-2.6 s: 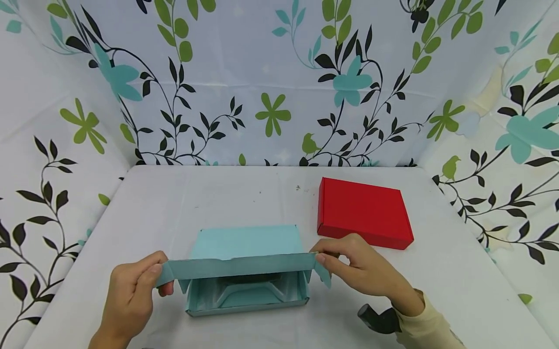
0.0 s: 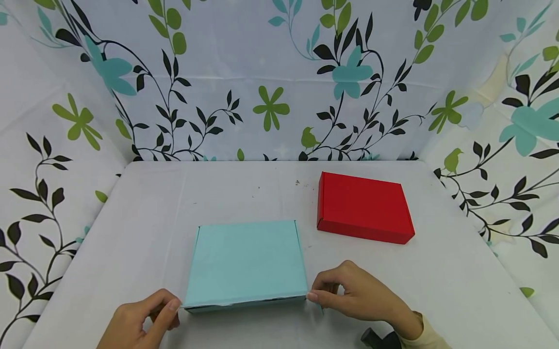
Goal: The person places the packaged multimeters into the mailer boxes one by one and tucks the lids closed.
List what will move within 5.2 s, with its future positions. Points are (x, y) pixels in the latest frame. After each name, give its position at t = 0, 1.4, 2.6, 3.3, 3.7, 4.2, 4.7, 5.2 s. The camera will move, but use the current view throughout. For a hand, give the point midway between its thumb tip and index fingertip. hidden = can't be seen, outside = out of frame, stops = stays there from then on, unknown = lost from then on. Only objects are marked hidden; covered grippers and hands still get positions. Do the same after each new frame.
left hand: (176, 302) (180, 309) (185, 315) (182, 316) (185, 315) stops
right hand: (307, 298) (306, 305) (304, 308) (304, 310) (303, 310) stops

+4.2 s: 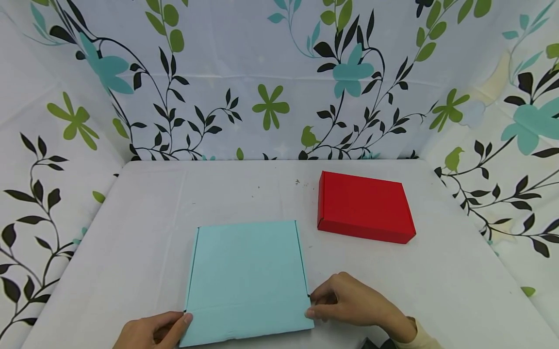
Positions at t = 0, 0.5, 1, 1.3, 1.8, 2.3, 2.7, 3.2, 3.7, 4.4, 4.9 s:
left hand: (185, 316) (185, 317) (186, 317) (186, 317) (190, 313) (198, 301) (204, 305) (204, 304) (205, 300) (205, 293) (206, 293)
right hand: (305, 315) (303, 315) (304, 316) (306, 317) (303, 311) (298, 280) (292, 285) stops

